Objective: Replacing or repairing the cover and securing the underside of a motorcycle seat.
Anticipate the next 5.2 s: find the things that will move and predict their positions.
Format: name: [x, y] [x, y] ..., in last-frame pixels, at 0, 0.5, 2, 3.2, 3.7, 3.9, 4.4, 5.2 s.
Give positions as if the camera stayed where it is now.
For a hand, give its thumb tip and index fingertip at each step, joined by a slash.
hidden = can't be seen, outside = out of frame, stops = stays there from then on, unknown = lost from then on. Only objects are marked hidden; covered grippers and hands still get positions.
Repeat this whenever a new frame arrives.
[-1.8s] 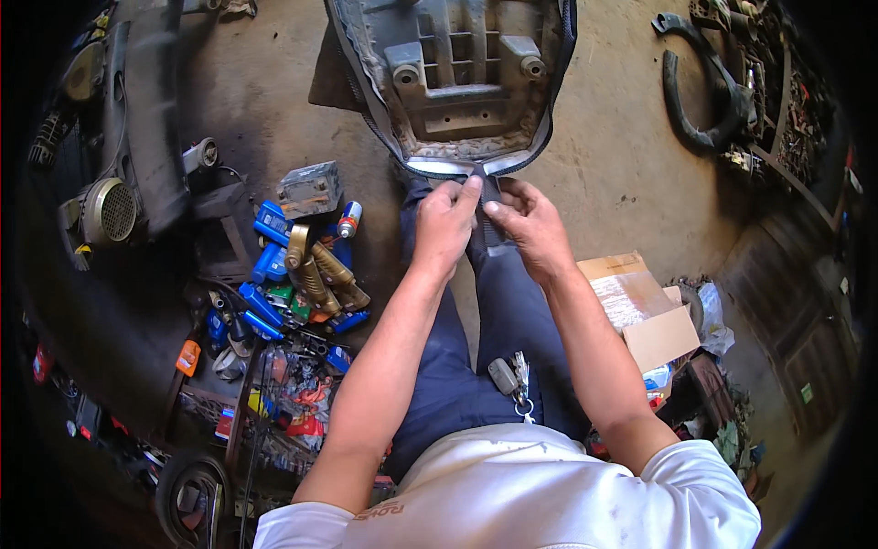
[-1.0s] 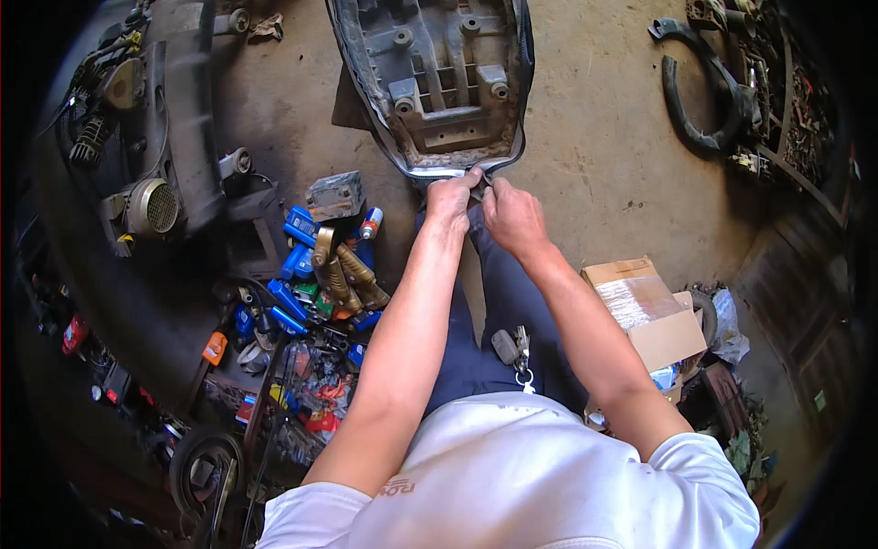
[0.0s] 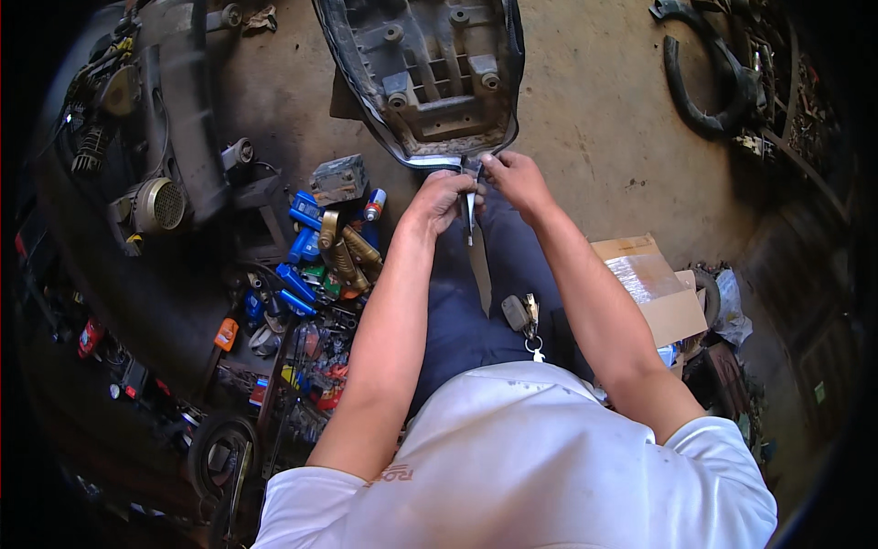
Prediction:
motorcycle seat with black cover: [428, 66] [433, 61] [469, 49] [450, 51] [457, 47] [439, 39] [530, 18] [499, 40]
small metal cutting tool: [471, 209] hidden [426, 213] [496, 166] [506, 193] [513, 211] [557, 63] [517, 66]
white drawstring cord: hidden hidden [556, 197] [472, 138] [487, 146] hidden hidden hidden
left hand: [477, 179]/[480, 182] [479, 197]/[460, 176] [427, 218]/[434, 211] [493, 150]/[491, 147] [500, 153]/[501, 152] [471, 153]/[474, 157] [489, 154]/[490, 162] [485, 105]/[466, 81]
right hand: [490, 155]/[488, 170] [483, 153]/[481, 162] [532, 122]/[532, 136] [493, 170]/[493, 179] [504, 183]/[508, 193] [518, 227]/[522, 232] [548, 60]/[537, 54] [516, 65]/[512, 63]

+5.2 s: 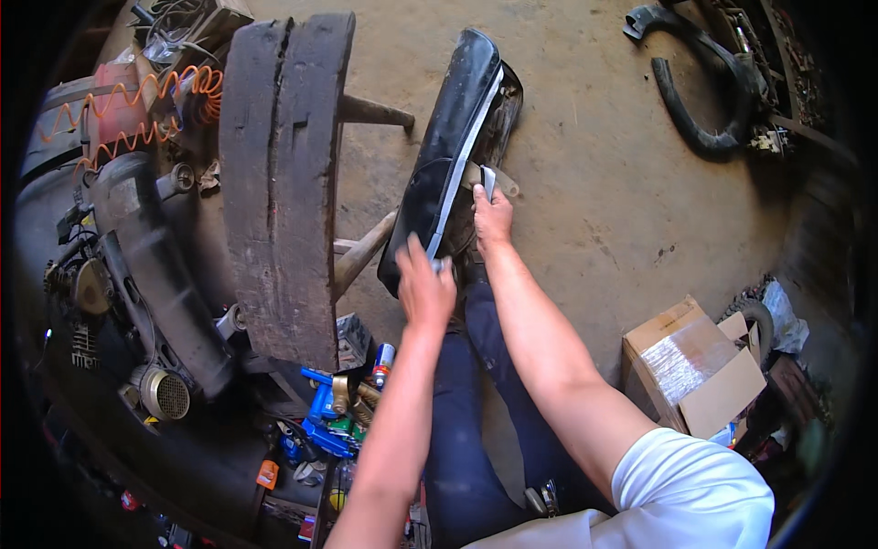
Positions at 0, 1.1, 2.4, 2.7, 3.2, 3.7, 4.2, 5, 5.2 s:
motorcycle seat with black cover: [453, 158] [260, 222] [310, 253] [253, 321] [250, 257] [282, 256] [314, 327] [314, 327] [335, 340]
small metal cutting tool: [487, 183] [97, 309] [560, 202] [465, 467] [538, 406] [725, 461] hidden hidden hidden
left hand: [456, 262]/[424, 236] [204, 375]/[172, 337] [202, 337]/[194, 316] [383, 511]/[396, 459] [406, 447]/[416, 422] [398, 453]/[403, 437] [358, 476]/[358, 471] [375, 451]/[371, 445] [391, 439]/[389, 437]
right hand: [485, 182]/[481, 180] [107, 331]/[103, 295] [551, 212]/[537, 207] [459, 481]/[437, 449] [551, 399]/[518, 399] [717, 461]/[712, 462] [526, 448]/[524, 433] [407, 445]/[400, 440] [406, 422]/[430, 418]

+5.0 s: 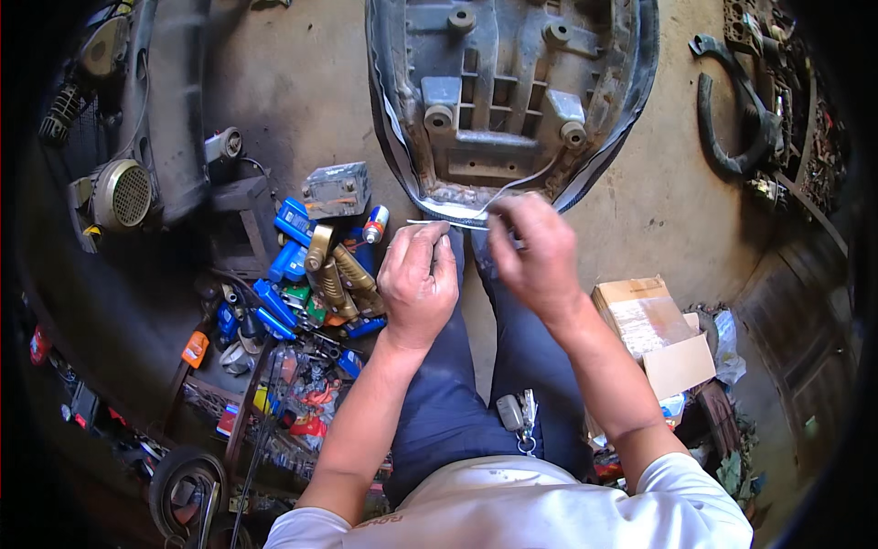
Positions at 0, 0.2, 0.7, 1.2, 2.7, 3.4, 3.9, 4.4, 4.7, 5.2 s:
motorcycle seat with black cover: [510, 62] [504, 62] outside outside outside outside outside outside [497, 8] [502, 16]
white drawstring cord: [501, 195] [494, 196] [462, 174] [467, 230] [498, 118] [533, 123] [539, 118] [545, 118] [550, 114] [559, 112]
left hand: [440, 238]/[439, 228] [455, 234]/[446, 238] [419, 220]/[432, 209] [436, 245]/[446, 239] [507, 178]/[483, 181] [525, 164]/[506, 164] [527, 162]/[506, 161] [530, 159]/[510, 159] [533, 155]/[514, 155] [538, 152]/[516, 155]
right hand: [493, 228]/[495, 214] [501, 199]/[524, 205] [467, 208]/[469, 195] [486, 214]/[471, 204] outside outside outside [597, 76]/[609, 32] [601, 112]/[609, 52] [608, 148]/[615, 129]

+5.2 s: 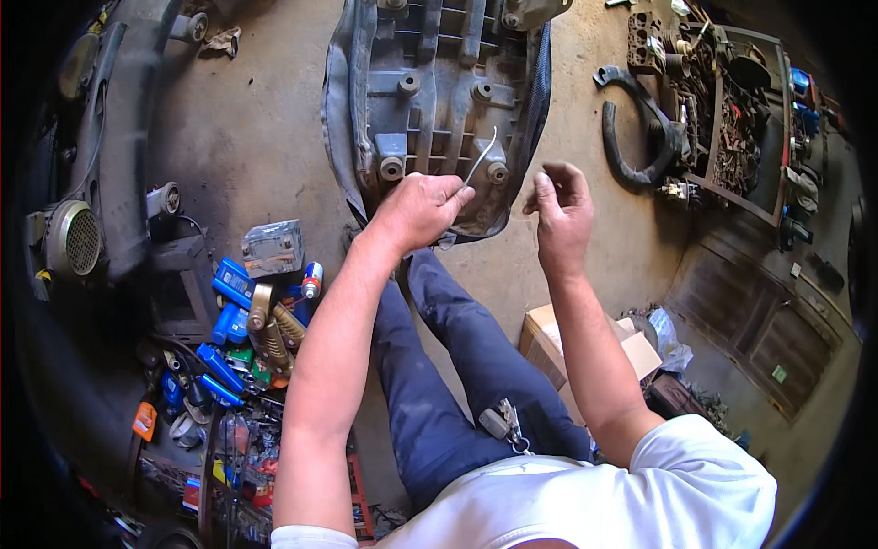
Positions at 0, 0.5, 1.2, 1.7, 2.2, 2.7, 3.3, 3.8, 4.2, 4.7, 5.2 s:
motorcycle seat with black cover: [439, 82] [435, 93] [437, 56] [435, 52] [421, 56] [423, 63] [428, 65] [440, 75] [428, 120] [438, 83] [428, 66]
white drawstring cord: [481, 159] [477, 160] [492, 204] [445, 239] [427, 238] [434, 251] [420, 243] [419, 242] [414, 236] [429, 280] [417, 291]
left hand: [468, 193]/[449, 198] [466, 195]/[449, 201] [439, 233]/[438, 224] [412, 248]/[413, 239] [386, 251]/[379, 247] [400, 266]/[363, 270] [374, 254]/[343, 268] [386, 246]/[351, 261] [440, 304]/[413, 300] outside outside
right hand: [524, 183]/[528, 167] [457, 242]/[461, 208] [467, 203]/[440, 200] [474, 234]/[482, 257] [471, 243]/[476, 242] [463, 261]/[492, 253] [485, 247]/[491, 242] [455, 269]/[473, 253] [409, 252]/[433, 246] [402, 261]/[434, 258] [396, 275]/[423, 262]

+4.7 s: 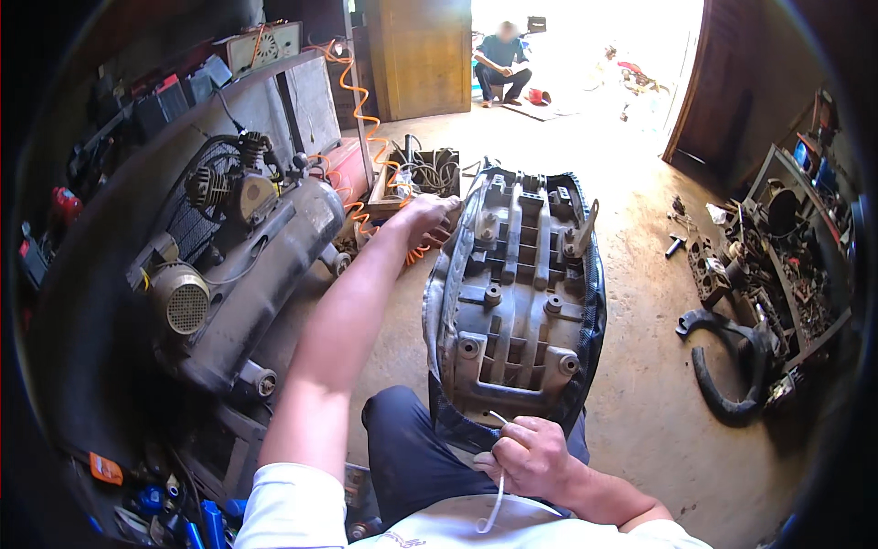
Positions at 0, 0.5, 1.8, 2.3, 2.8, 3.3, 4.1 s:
motorcycle seat with black cover: [519, 295] [512, 288] [524, 301] [522, 307] [525, 308] [521, 322] [521, 333]
white drawstring cord: [499, 487] [482, 495] [470, 495] [472, 503] [490, 498] [572, 419] [574, 406]
left hand: [454, 200]/[454, 215] [469, 198]/[468, 187] [459, 298]/[451, 265] [439, 337]/[432, 327] [444, 386]/[441, 353] [490, 445]/[481, 427] [516, 434]/[509, 427]
right hand: [472, 460]/[510, 462] [460, 469]/[495, 463] [451, 468]/[487, 461] [452, 467]/[488, 459] [463, 473]/[498, 464] [545, 411]/[535, 432] [532, 408]/[526, 426]

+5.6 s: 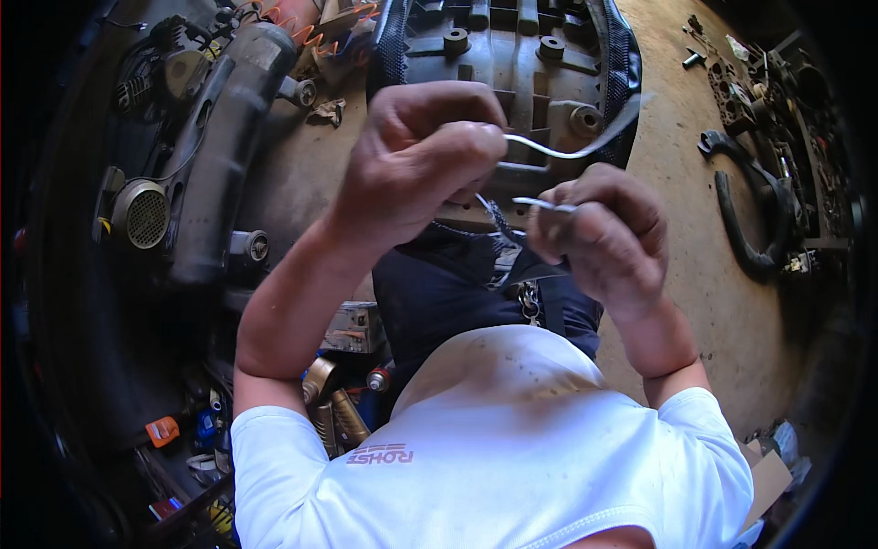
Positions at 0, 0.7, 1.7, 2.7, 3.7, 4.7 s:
motorcycle seat with black cover: [502, 75] [563, 77] [557, 23] [568, 67] [567, 56] [570, 54]
white drawstring cord: [535, 148] [559, 225] [630, 213] [499, 217] [590, 187] [599, 204]
left hand: [480, 135]/[492, 147] [459, 193]/[446, 212] [581, 257]/[605, 241] [572, 244]/[560, 225] [531, 202]/[537, 191] [538, 225]/[514, 201]
right hand: [599, 205]/[570, 208] [667, 257]/[654, 270] [675, 207]/[659, 232] [608, 372]/[609, 359] [625, 174]/[617, 125] [657, 169]/[621, 102]

